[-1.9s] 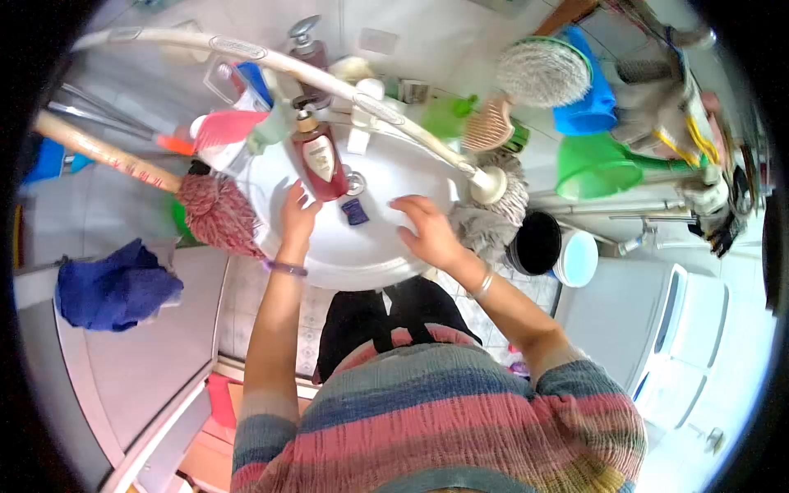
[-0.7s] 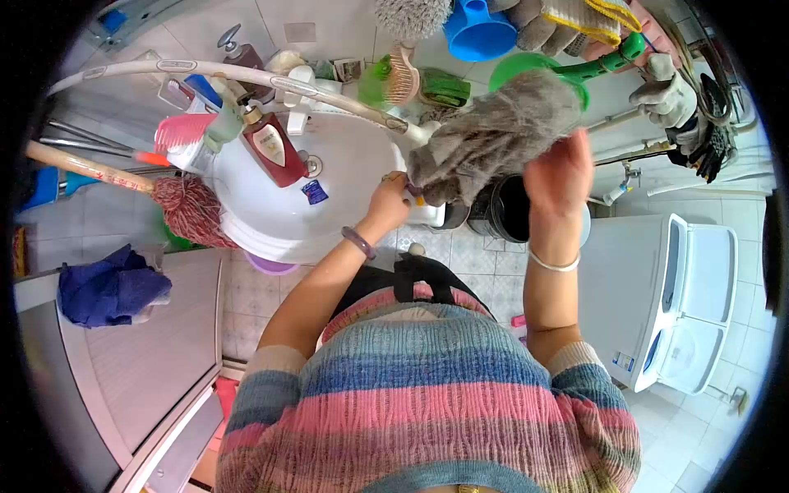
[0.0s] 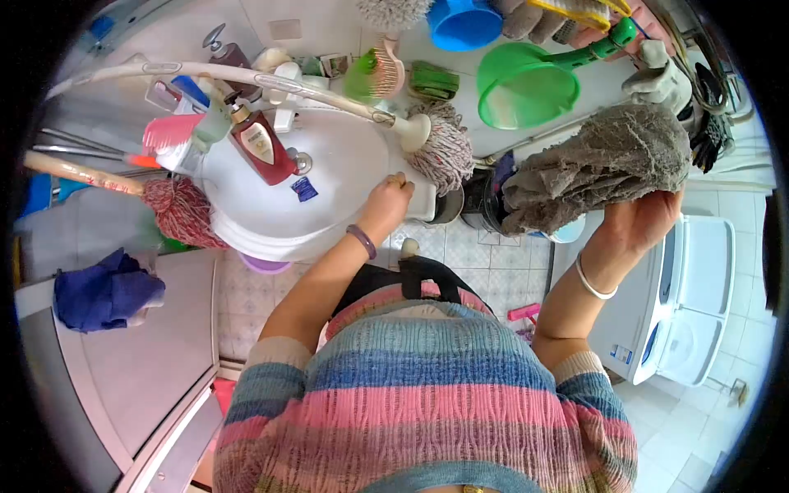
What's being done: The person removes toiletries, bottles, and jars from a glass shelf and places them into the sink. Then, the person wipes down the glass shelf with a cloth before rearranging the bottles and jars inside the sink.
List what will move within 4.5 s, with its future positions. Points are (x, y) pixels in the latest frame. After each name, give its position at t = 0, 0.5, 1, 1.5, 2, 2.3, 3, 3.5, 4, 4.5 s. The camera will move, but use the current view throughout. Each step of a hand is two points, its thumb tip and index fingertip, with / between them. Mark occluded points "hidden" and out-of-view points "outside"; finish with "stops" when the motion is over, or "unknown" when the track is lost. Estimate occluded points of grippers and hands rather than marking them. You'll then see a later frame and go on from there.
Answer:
grey cleaning cloth: (598, 166) (528, 152) (448, 132) (392, 128) (410, 118) (394, 136) (580, 148) (603, 205) (485, 163) (423, 148)
small purple sachet: (351, 185) (317, 180) (314, 172) (312, 164) stops
left hand: (408, 196)/(407, 193) (340, 195)/(340, 186) (353, 171)/(356, 154) (382, 178)/(378, 157) (374, 168)/(363, 135) (301, 110)/(322, 93) (512, 137)/(492, 66) unknown
right hand: (680, 174)/(672, 136) (601, 137)/(583, 105) (518, 78)/(494, 61) (431, 69)/(403, 60) (450, 64)/(429, 53) (478, 99)/(478, 121) (632, 179)/(605, 102) (638, 203)/(629, 139) unknown

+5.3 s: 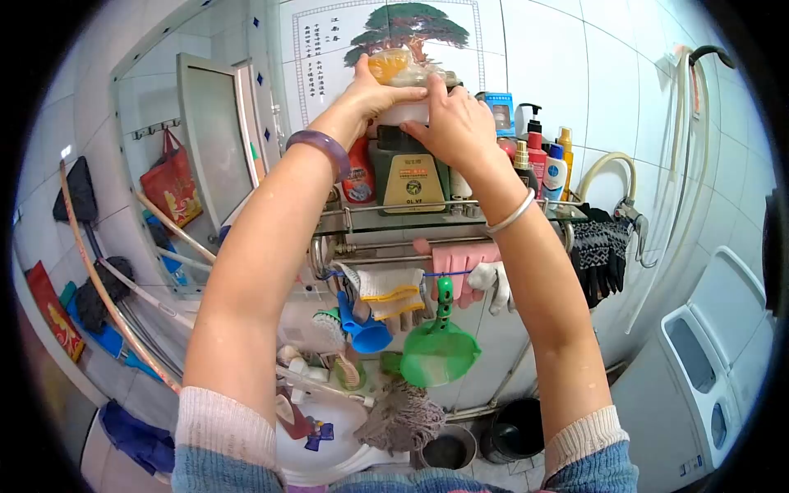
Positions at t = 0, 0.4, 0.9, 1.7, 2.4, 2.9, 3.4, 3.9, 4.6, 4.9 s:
white cream jar: (404, 111) (403, 107) (347, 297) (316, 438) (316, 441) (324, 437) stops
clear plastic bag with orange item: (394, 67) (389, 66) (323, 274) (298, 424) (304, 437) (292, 446) stops
orange-red bottle with white cap: (357, 173) (357, 173) (357, 173) (357, 173) (357, 173) (357, 173) (353, 159) (261, 305) (299, 451) (316, 456)
left hand: (424, 97)/(362, 59) (420, 90)/(367, 56) (294, 287)/(215, 183) (316, 443)/(284, 424) (301, 439)/(292, 427) (279, 228)/(257, 184) (364, 155)/(348, 138) (253, 270)/(242, 222) (303, 450)/(297, 446) (262, 425)/(258, 410)
right hand: (410, 121)/(435, 76) (403, 111)/(429, 68) (273, 261)/(289, 174) (319, 451)/(312, 420) (316, 449)/(310, 432) (357, 272)/(355, 243) (384, 249)/(381, 218) (288, 301)/(278, 254) (312, 462)/(305, 453) (293, 419)/(284, 405)

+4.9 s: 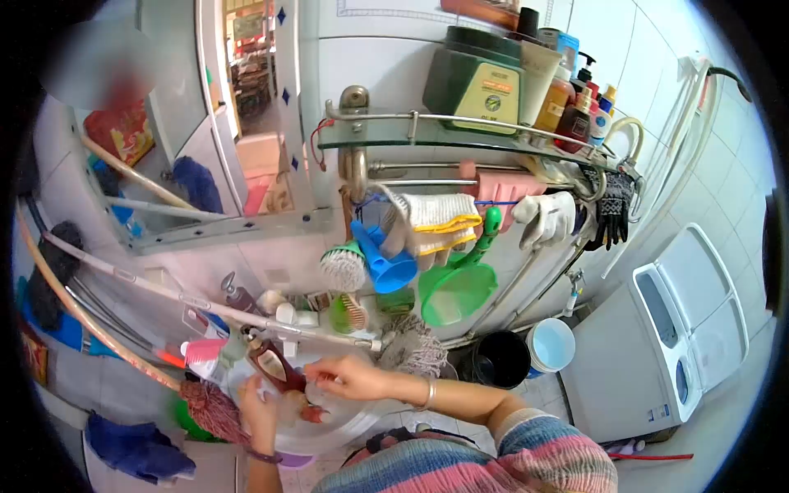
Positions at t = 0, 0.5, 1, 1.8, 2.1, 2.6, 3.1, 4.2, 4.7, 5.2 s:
large dark green jar: (475, 84) (475, 84) (476, 81) (366, 199) (241, 348) (257, 389) (266, 394) (277, 398) stops
beige cosmetic tube: (535, 80) (535, 80) (535, 80) (535, 80) (535, 80) (535, 80) (535, 80) (535, 80) (526, 73) (555, 55)
amber bottle with white cap: (554, 105) (554, 105) (554, 105) (554, 105) (554, 105) (554, 105) (554, 105) (554, 105) (559, 89) (583, 71)
left hand: (267, 393)/(258, 376) (459, 96)/(416, 49) (487, 97)/(460, 89) (336, 181)/(240, 135) (259, 391)/(205, 366) (267, 412)/(237, 403) (284, 412)/(271, 405) (539, 109)/(521, 56) (530, 97)/(509, 72) (549, 63)/(539, 21)
right hand: (321, 385)/(306, 370) (517, 115)/(550, 85) (507, 102)/(529, 89) (378, 185)/(432, 93) (278, 377)/(260, 328) (273, 396)/(263, 370) (276, 398)/(262, 373) (575, 118)/(585, 107) (553, 106)/(571, 95) (588, 65)/(605, 47)

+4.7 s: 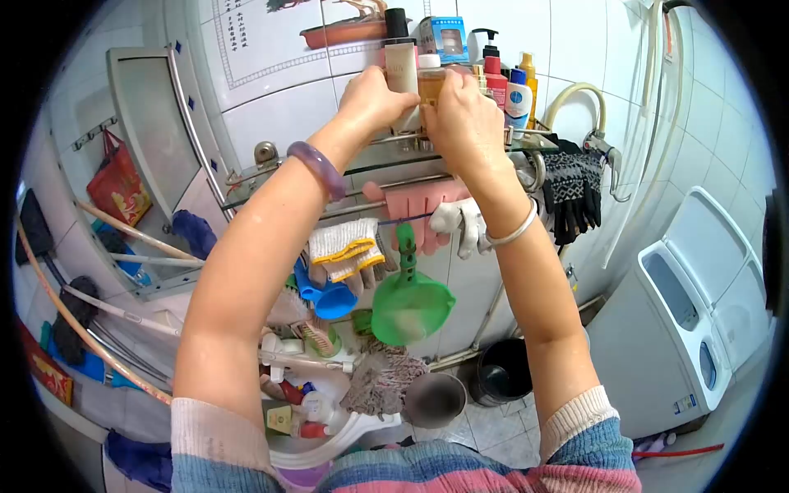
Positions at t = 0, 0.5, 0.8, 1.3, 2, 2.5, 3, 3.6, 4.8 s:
beige cosmetic tube: (402, 80) (377, 57) (252, 274) (290, 425) (289, 441) stops
amber bottle with white cap: (430, 84) (416, 58) (298, 261) (303, 423) (303, 436) stops
dark red bottle with gold pump: (477, 110) (477, 110) (477, 110) (477, 110) (477, 110) (477, 110) (477, 102) hidden (331, 416)
left hand: (412, 103)/(392, 84) (381, 68)/(363, 28) (255, 299)/(231, 251) (292, 434)/(276, 419) (260, 435)/(264, 424) (291, 245)/(296, 211) (458, 111)/(445, 95) unknown
right hand: (428, 105)/(451, 84) (424, 47)/(438, 15) (304, 263)/(293, 215) (300, 428)/(290, 414) (309, 433)/(298, 420) (489, 132)/(500, 111) (487, 109)/(500, 96) unknown

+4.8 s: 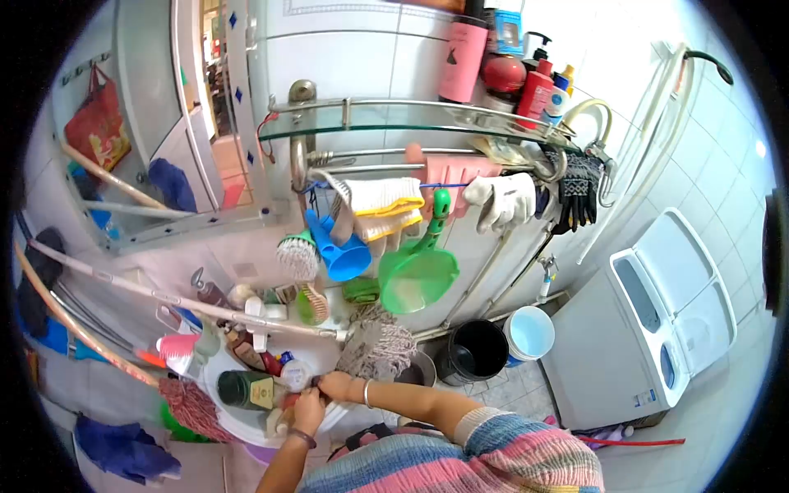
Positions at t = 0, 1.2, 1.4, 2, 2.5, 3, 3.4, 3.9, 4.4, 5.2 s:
pink bottle with black cap: (461, 59) (460, 55) (456, 54) (452, 43) (355, 183) (275, 386) (286, 377) (284, 377) (293, 385) (293, 385)
small blue box: (504, 32) (498, 24) (496, 23) (495, 12) (348, 202) (267, 353) (278, 355) (285, 356) stops
round shiny red jar: (503, 74) (484, 59) (483, 59) (486, 55) (470, 103) (296, 378) (304, 373) (311, 369) (316, 362) (316, 362)
left hand: (322, 398)/(319, 396) (470, 72)/(439, 37) (469, 72)/(436, 41) (466, 60)/(436, 30) (382, 163)/(332, 77) (289, 393)/(261, 378) (289, 378)/(276, 373) (290, 389)/(289, 384) (286, 399)/(286, 392) (529, 162)/(533, 126)
right hand: (326, 393)/(329, 390) (488, 68)/(494, 13) (492, 66)/(492, 17) (490, 64)/(495, 6) (381, 113)/outside (301, 384)/(264, 370) (306, 377)/(271, 367) (314, 371)/(284, 361) (359, 380)/(350, 371) (586, 142)/(591, 131)

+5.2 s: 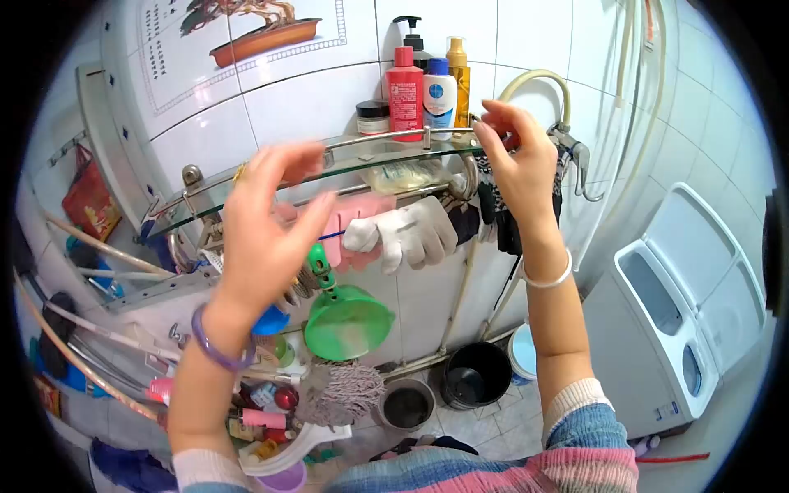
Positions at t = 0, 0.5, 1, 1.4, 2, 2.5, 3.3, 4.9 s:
red bottle with red cap: (404, 96) (405, 95) (279, 232) (254, 431) (265, 436) (267, 444) stops
white bottle with blue cap: (439, 99) (441, 95) (442, 88) (287, 414) (273, 440) (282, 446) stops
black pump bottle: (417, 55) (417, 55) (417, 55) (417, 55) (417, 55) (417, 55) (407, 89) (227, 223)
yellow pump bottle: (457, 86) (457, 86) (457, 86) (457, 86) (457, 86) (457, 86) (452, 87) (242, 227)
left hand: (324, 200)/(315, 150) (404, 93)/(388, 62) (267, 179)/(256, 121) (266, 433)/(251, 421) (259, 448)/(252, 433) (226, 328)/(221, 297) (423, 115)/(400, 80) (181, 294)/(176, 255)
right hand: (480, 127)/(488, 109) (437, 109)/(460, 94) (461, 95)/(466, 84) (297, 420)/(291, 405) (291, 430)/(282, 423) (452, 156)/(467, 130) (435, 104)/(444, 82) (181, 249)/(182, 224)

